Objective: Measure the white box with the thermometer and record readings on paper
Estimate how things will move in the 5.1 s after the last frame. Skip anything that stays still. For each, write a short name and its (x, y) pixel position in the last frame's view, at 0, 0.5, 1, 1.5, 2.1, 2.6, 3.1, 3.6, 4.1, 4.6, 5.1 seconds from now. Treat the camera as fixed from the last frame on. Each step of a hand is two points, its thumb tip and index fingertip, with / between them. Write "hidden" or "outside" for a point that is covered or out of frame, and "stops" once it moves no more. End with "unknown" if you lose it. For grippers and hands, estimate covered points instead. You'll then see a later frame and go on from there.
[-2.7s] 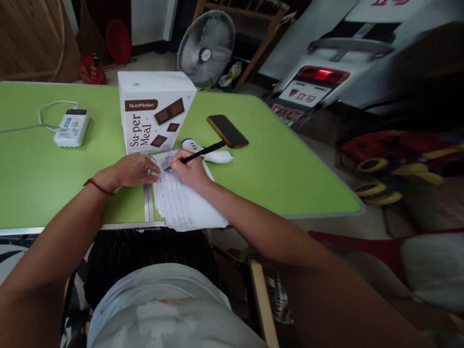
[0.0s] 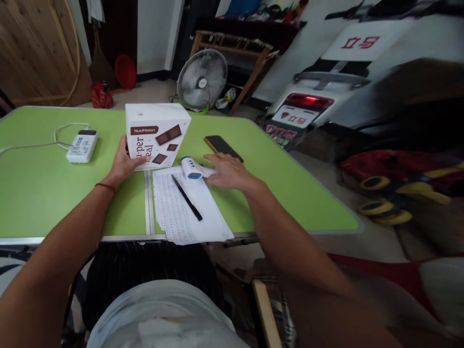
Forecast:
white and blue infrared thermometer: (198, 170) (229, 135) (184, 159) (175, 158) (173, 158) (173, 159) (172, 161) (172, 163) (200, 170) (198, 168) (208, 170)
black pen: (187, 197) (187, 197) (187, 197) (187, 197) (187, 197) (187, 197) (187, 197) (187, 197) (187, 197) (187, 197) (193, 185)
left hand: (152, 157)/(139, 137) (151, 155)/(141, 145) (153, 161)/(144, 148) (157, 160)/(146, 149) (157, 160)/(148, 149) (156, 160)/(147, 149) (154, 161)/(145, 147) (152, 160)/(146, 147) (147, 154)/(133, 134) (141, 149)/(118, 127) (160, 184)/(160, 175)
right hand: (208, 176)/(199, 161) (206, 151)/(207, 139) (168, 161)/(169, 163) (160, 159)/(162, 163) (155, 157)/(156, 163) (154, 158)/(156, 163) (154, 160)/(156, 163) (161, 166)/(163, 168) (199, 183)/(197, 174) (199, 174)/(195, 167) (180, 170)/(173, 166)

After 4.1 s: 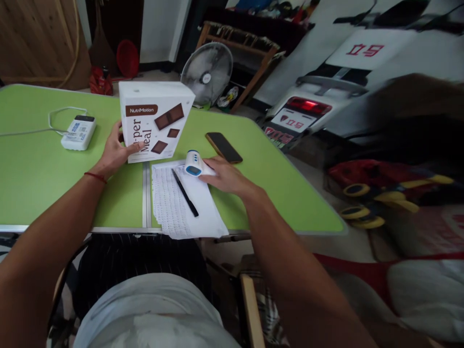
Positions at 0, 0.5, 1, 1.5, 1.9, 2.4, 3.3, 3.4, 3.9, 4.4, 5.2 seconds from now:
black pen: (185, 192) (185, 192) (191, 180) (193, 160) stops
left hand: (146, 146)/(132, 124) (140, 140)/(117, 115) (157, 177)/(157, 168) (156, 184)/(157, 172) stops
right hand: (196, 179)/(195, 169) (197, 170)/(194, 163) (179, 164)/(172, 160) (171, 157)/(170, 164) (169, 167)/(173, 167) stops

